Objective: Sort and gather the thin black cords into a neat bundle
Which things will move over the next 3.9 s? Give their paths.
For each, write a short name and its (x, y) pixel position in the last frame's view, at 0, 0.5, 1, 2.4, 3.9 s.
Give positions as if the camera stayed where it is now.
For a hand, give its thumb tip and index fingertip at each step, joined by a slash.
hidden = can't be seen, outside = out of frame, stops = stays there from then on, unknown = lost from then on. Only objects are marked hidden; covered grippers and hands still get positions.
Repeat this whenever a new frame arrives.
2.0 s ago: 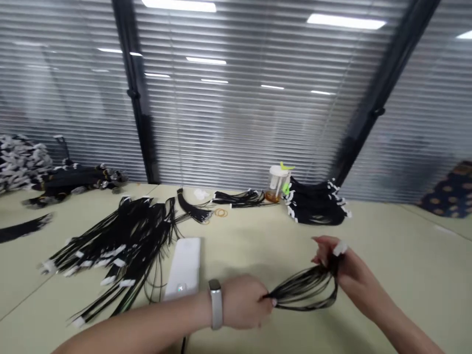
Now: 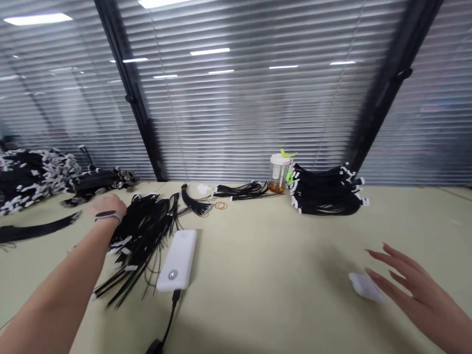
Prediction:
black cord bundle with white connector and loose ends: hidden hidden (115, 143) (260, 223) (263, 239)

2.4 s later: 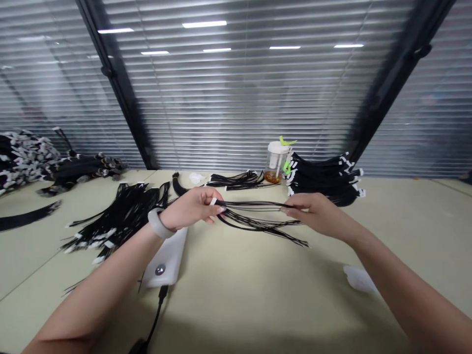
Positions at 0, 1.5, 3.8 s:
black cord bundle with white connector and loose ends: (254, 217) (258, 235) (255, 262)
left hand: (228, 210)/(223, 209) (236, 213)/(220, 225) (235, 228)/(238, 245)
right hand: (284, 212)/(295, 222) (307, 182)/(292, 184) (275, 255)/(287, 266)

